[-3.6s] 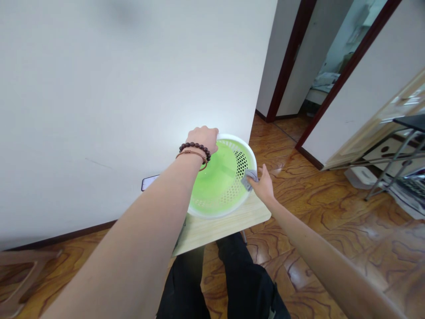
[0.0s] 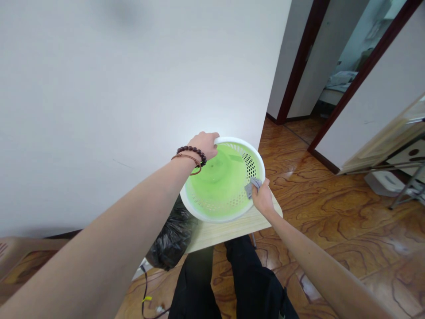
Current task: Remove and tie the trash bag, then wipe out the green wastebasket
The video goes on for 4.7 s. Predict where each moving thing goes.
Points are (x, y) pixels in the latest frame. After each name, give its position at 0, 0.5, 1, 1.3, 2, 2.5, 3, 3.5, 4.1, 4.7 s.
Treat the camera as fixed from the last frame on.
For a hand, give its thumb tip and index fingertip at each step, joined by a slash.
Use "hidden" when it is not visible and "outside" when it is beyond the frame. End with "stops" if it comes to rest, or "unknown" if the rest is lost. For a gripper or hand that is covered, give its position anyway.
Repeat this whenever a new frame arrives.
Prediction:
small gray cloth: (253, 187) (253, 192) (235, 206) (252, 190) (251, 199) (252, 194) (241, 206) (243, 205) (241, 205) (239, 205)
right hand: (254, 186)/(258, 180) (253, 191)/(255, 185) (233, 207)/(242, 201) (253, 190)/(254, 186) (248, 200)/(253, 202) (251, 195)/(260, 190) (240, 204)/(245, 197) (244, 204)/(250, 196) unknown

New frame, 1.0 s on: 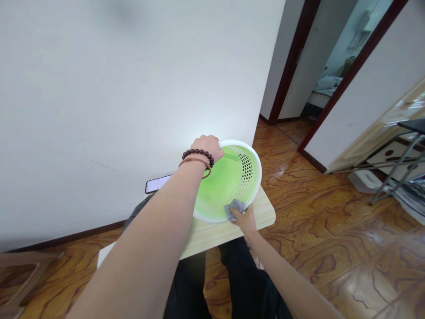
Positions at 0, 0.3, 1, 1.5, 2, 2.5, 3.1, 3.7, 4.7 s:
small gray cloth: (234, 208) (251, 191) (250, 201) (252, 195) (240, 208) (242, 206) (240, 207) (238, 207) hidden
right hand: (232, 209)/(240, 203) (252, 191)/(253, 187) (247, 201)/(252, 203) (251, 197)/(259, 191) (240, 206)/(244, 198) (243, 205)/(248, 197) unknown

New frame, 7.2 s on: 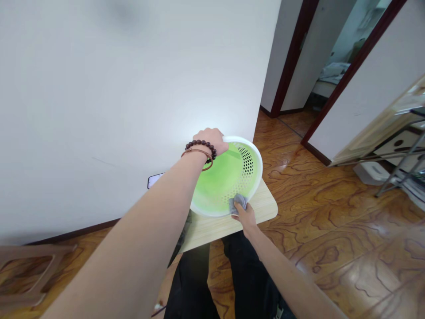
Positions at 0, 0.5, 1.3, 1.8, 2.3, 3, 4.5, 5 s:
green wastebasket with white rim: (225, 176) (228, 168) (229, 178) (232, 178) (229, 177) (225, 177) (227, 175) (228, 174)
small gray cloth: (238, 204) (256, 185) (248, 197) (249, 198) (245, 200) (249, 194) hidden hidden
left hand: (227, 145)/(222, 142) (216, 140)/(208, 125) (217, 146)/(219, 143) (221, 147)/(220, 146) (219, 144)/(218, 142) (218, 145)/(221, 142) stops
right hand: (237, 201)/(240, 198) (256, 187)/(256, 186) (246, 196)/(250, 198) (246, 196)/(250, 198) (242, 199)/(247, 202) (249, 193)/(252, 189) unknown

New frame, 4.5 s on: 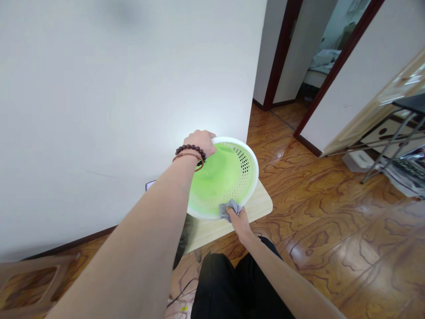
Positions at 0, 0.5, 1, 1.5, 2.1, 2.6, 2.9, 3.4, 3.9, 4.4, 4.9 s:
small gray cloth: hidden hidden (240, 205) (231, 207) (236, 204) (232, 204) (218, 208) (236, 200) (227, 204) (228, 205) (251, 184)

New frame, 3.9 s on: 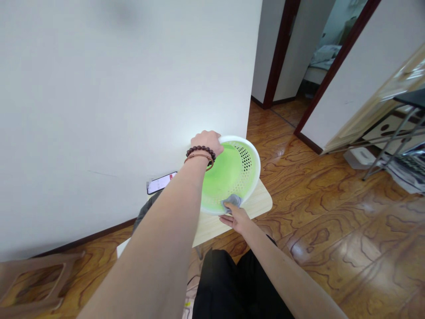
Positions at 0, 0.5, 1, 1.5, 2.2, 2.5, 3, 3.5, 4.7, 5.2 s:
small gray cloth: (232, 202) (233, 202) (255, 182) (253, 184) (243, 198) (256, 175) (254, 180) (236, 203) (251, 193) (251, 192)
left hand: (220, 148)/(220, 142) (221, 148)/(220, 141) (220, 148)/(220, 143) (217, 148)/(220, 143) (218, 147)/(220, 143) (220, 147)/(221, 143) (217, 149)/(219, 143) (217, 148)/(219, 142) (219, 149)/(228, 132) (217, 153)/(224, 147)
right hand: (225, 203)/(228, 204) (225, 205)/(227, 205) (247, 185)/(252, 180) (248, 187)/(251, 180) (241, 196)/(242, 194) (257, 176)/(258, 170) (254, 181)/(259, 173) (234, 201)/(238, 200) (249, 191)/(253, 190) (249, 190)/(251, 189)

